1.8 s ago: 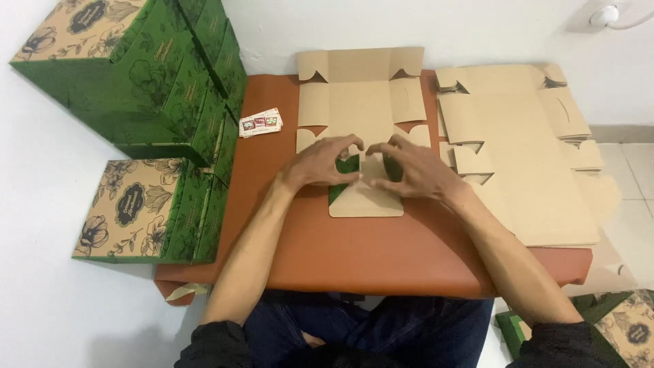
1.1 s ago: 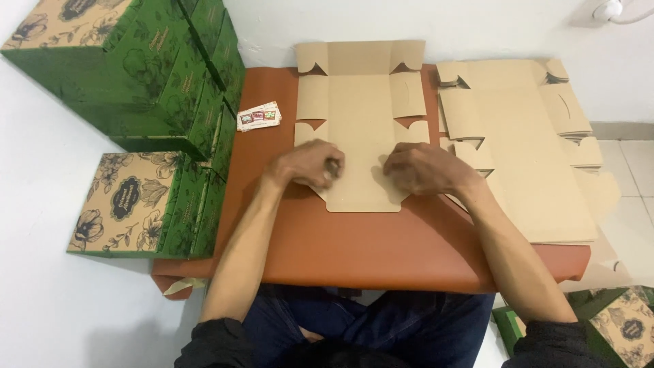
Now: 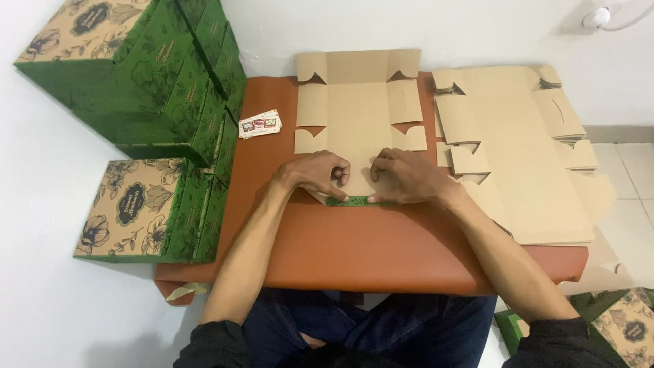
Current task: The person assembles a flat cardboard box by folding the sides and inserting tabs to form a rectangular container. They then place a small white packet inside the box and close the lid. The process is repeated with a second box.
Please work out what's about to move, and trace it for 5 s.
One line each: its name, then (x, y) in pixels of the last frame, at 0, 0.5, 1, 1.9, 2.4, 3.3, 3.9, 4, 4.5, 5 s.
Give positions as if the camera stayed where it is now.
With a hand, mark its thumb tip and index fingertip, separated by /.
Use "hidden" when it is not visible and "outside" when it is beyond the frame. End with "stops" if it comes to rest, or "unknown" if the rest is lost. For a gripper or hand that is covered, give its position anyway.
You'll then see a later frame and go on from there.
green and brown cardboard box: (360, 129) (360, 129) (359, 128) (360, 126) (360, 128) (359, 114) (388, 102) (387, 105) (363, 111) (359, 125)
left hand: (345, 201)/(340, 187) (354, 188)/(343, 183) (305, 129)/(300, 122) (354, 161)/(348, 137) (317, 147)/(325, 111) (347, 152)/(348, 144) (342, 142)/(334, 112) (338, 132)/(327, 106) (327, 119)/(294, 93) (329, 126)/(297, 93)
right hand: (370, 202)/(376, 180) (395, 158)/(411, 119) (383, 161)/(376, 145) (375, 162)/(370, 133) (410, 150)/(409, 144) (405, 181)/(396, 145) (425, 112)/(446, 95) (434, 106)/(464, 76) (399, 121)/(405, 105) (393, 137)/(388, 123)

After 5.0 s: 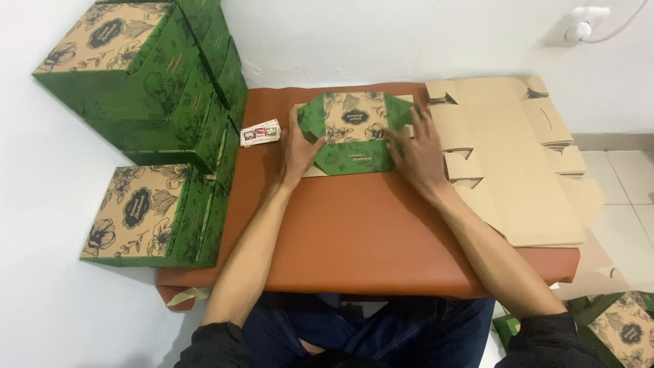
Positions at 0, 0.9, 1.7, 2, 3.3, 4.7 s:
green and brown cardboard box: (356, 133) (353, 139) (356, 137) (357, 133) (358, 151) (349, 150)
left hand: (327, 134)/(296, 103) (355, 153)/(340, 128) (335, 152)/(311, 98) (326, 134)/(318, 110) (361, 166)/(351, 146) (318, 166)/(341, 143)
right hand: (389, 145)/(384, 132) (366, 161)/(365, 138) (386, 149)/(403, 114) (390, 149)/(418, 91) (373, 151)/(400, 177) (368, 182)/(378, 181)

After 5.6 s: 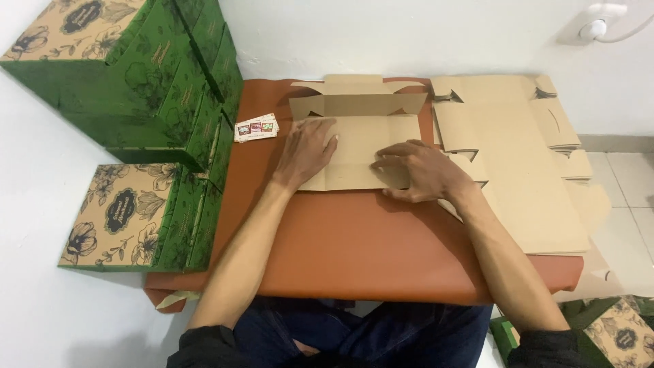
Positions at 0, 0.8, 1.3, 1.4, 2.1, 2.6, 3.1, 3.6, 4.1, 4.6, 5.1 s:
left hand: (337, 136)/(337, 122) (345, 199)/(352, 175) (346, 197)/(352, 175) (347, 184)/(352, 174) (332, 131)/(330, 148) (351, 163)/(348, 170) (357, 162)/(357, 156) (329, 180)/(318, 176) (340, 190)/(342, 173) (348, 162)/(358, 140) (358, 169)/(355, 141)
right hand: (383, 194)/(376, 168) (404, 157)/(420, 164) (379, 167)/(372, 160) (377, 176)/(371, 173) (375, 181)/(373, 176) (374, 182)/(372, 176) (375, 181)/(386, 173) (398, 173)/(413, 180) (380, 188)/(380, 173) (375, 162)/(369, 138) (368, 168)/(366, 143)

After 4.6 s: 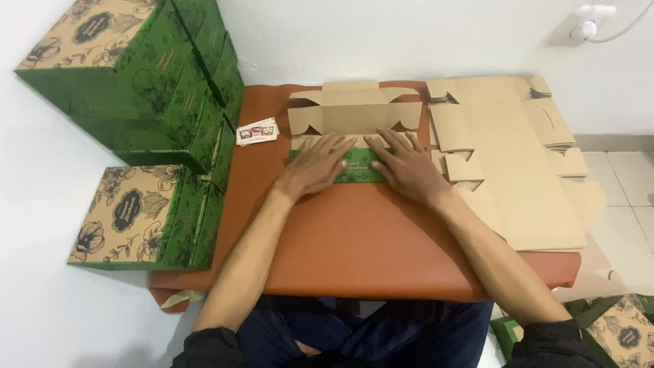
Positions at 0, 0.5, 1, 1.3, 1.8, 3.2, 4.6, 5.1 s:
green and brown cardboard box: (355, 134) (355, 133) (355, 132) (356, 136) (356, 145) (354, 146) (350, 152) (347, 150)
left hand: (346, 163)/(355, 142) (356, 170)/(352, 144) (353, 152)/(347, 161) (346, 163)/(333, 187) (357, 176)/(358, 173) (313, 133)/(309, 133) (308, 161)/(307, 147) (291, 153)/(297, 137)
right hand: (372, 163)/(366, 140) (365, 169)/(363, 145) (371, 159)/(378, 154) (404, 139)/(401, 138) (398, 158)/(402, 139) (366, 166)/(357, 151) (408, 131)/(423, 103) (442, 109)/(430, 102)

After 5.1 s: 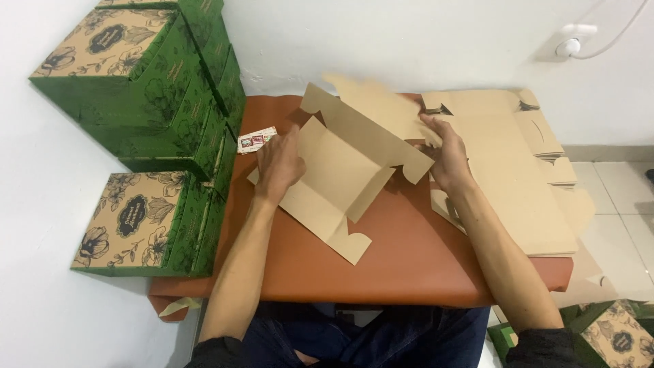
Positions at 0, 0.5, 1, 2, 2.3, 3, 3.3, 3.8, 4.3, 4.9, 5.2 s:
green and brown cardboard box: (345, 158) (379, 143) (383, 147) (394, 145) (394, 145) (395, 144) (395, 145) (393, 143) (394, 143) (388, 139) (387, 139)
left hand: (291, 161)/(297, 146) (306, 168)/(330, 148) (316, 174)/(331, 166) (359, 172)/(363, 158) (360, 171)/(362, 157) (364, 175)/(362, 162) (365, 176)/(362, 165) (360, 171)/(360, 162) stops
right hand: (437, 120)/(425, 113) (454, 133)/(460, 108) (396, 180)/(392, 177) (371, 169)/(370, 166) (374, 170)/(371, 165) (374, 169)/(371, 163) (376, 173)/(369, 164) (391, 161)/(384, 149) (439, 191)/(400, 157) (385, 167)/(386, 160) (383, 165)/(388, 165)

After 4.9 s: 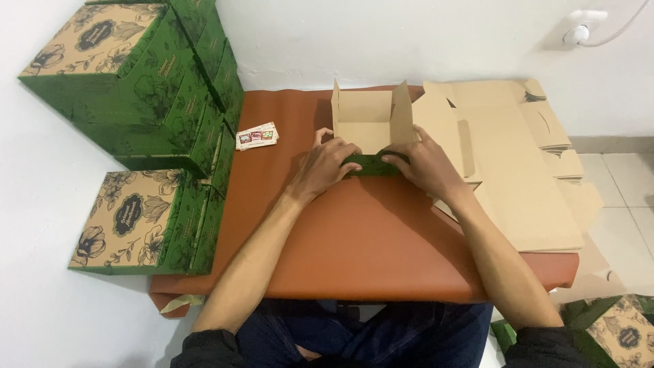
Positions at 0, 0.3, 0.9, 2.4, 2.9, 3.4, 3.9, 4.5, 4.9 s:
green and brown cardboard box: (388, 133) (388, 133) (382, 132) (354, 151) (334, 136) stops
left hand: (357, 168)/(357, 155) (358, 168)/(357, 155) (358, 170)/(359, 158) (326, 196)/(340, 177) (345, 162)/(342, 161) (340, 162)/(345, 158) (339, 166)/(352, 146) (311, 156)/(341, 155) (336, 165)/(342, 161)
right hand: (386, 162)/(387, 155) (383, 160)/(388, 159) (376, 165)/(381, 149) (406, 132)/(408, 129) (398, 171)/(373, 155) (387, 165)/(385, 164) (374, 157)/(377, 147) (367, 163)/(380, 155) (366, 165)/(376, 151)

